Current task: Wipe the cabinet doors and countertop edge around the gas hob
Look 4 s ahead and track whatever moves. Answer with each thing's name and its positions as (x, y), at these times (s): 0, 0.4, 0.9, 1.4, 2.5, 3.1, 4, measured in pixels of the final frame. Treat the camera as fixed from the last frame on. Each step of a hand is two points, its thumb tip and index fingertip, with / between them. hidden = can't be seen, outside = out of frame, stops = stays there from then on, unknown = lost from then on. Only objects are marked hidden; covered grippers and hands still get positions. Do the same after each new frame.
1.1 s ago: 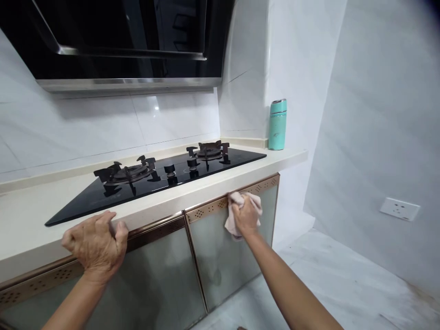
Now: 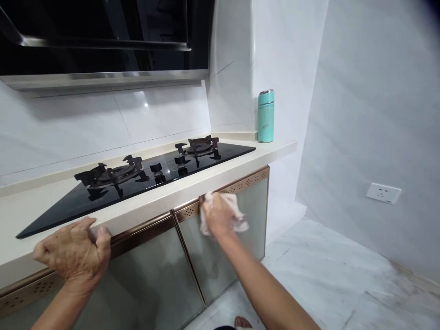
pale pink cleaning cloth: (225, 213) (205, 249) (214, 236) (212, 236) (214, 235) (233, 212) (237, 211)
right hand: (207, 203)/(210, 203) (203, 225)/(206, 226) (212, 217)/(215, 199) (209, 218)/(215, 199) (212, 218)/(215, 199) (232, 197)/(231, 191) (242, 195)/(239, 186)

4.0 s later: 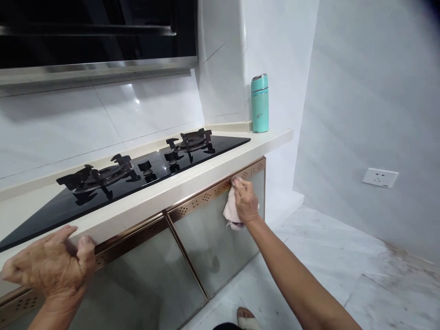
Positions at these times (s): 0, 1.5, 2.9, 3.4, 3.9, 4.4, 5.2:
pale pink cleaning cloth: (234, 205) (252, 187) (139, 289) (121, 260) (164, 240) (117, 285) (124, 283)
right hand: (238, 188)/(235, 179) (257, 163)/(257, 161) (132, 257)/(136, 251) (174, 213)/(165, 198) (181, 221)/(178, 210) (167, 231)/(163, 227) (183, 223)/(195, 204)

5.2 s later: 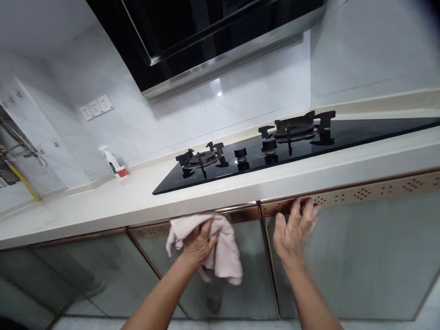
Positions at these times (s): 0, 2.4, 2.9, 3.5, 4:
pale pink cleaning cloth: (212, 244) (223, 245) (153, 254) (185, 252) (246, 240)
left hand: (211, 234)/(206, 219) (222, 242)/(226, 230) (148, 242)/(142, 230) (182, 240)/(175, 226) (252, 234)/(245, 213)

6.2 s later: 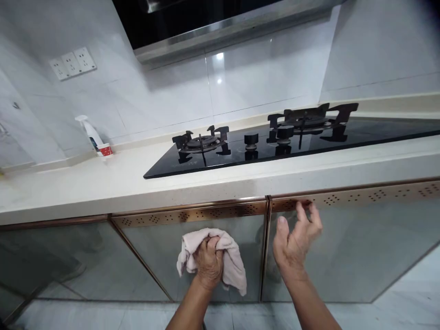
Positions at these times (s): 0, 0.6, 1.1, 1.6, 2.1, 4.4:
pale pink cleaning cloth: (217, 257) (240, 273) (245, 224) (237, 246) (230, 266) (251, 223)
left hand: (217, 245)/(219, 239) (222, 242)/(233, 241) (217, 243)/(231, 241) (178, 242)/(163, 229) (176, 241)/(161, 228) (202, 245)/(197, 227)
right hand: (281, 220)/(298, 202) (245, 246)/(239, 244) (225, 237)/(227, 229) unknown

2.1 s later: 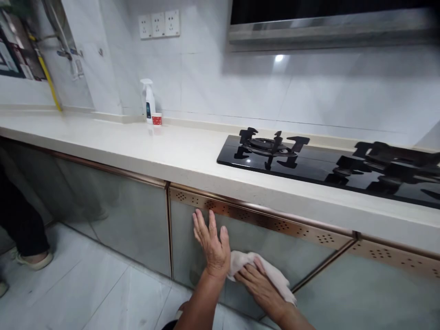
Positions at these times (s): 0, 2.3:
pale pink cleaning cloth: (263, 274) (313, 246)
left hand: (220, 228)/(211, 210) (250, 244)/(250, 225)
right hand: (248, 279)/(229, 276) (277, 244)/(293, 237)

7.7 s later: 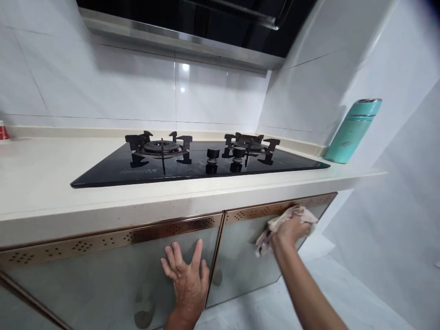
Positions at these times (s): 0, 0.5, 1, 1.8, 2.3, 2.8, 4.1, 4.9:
pale pink cleaning cloth: hidden (229, 238) (182, 243) (277, 219) (325, 210) hidden (173, 238) (197, 237)
left hand: (199, 260)/(201, 243) (195, 268)/(197, 248) (185, 261)/(183, 246) (188, 267)/(178, 249) (191, 265)/(179, 248) (190, 268)/(182, 250) (193, 255)/(190, 243) (212, 247)/(213, 228)

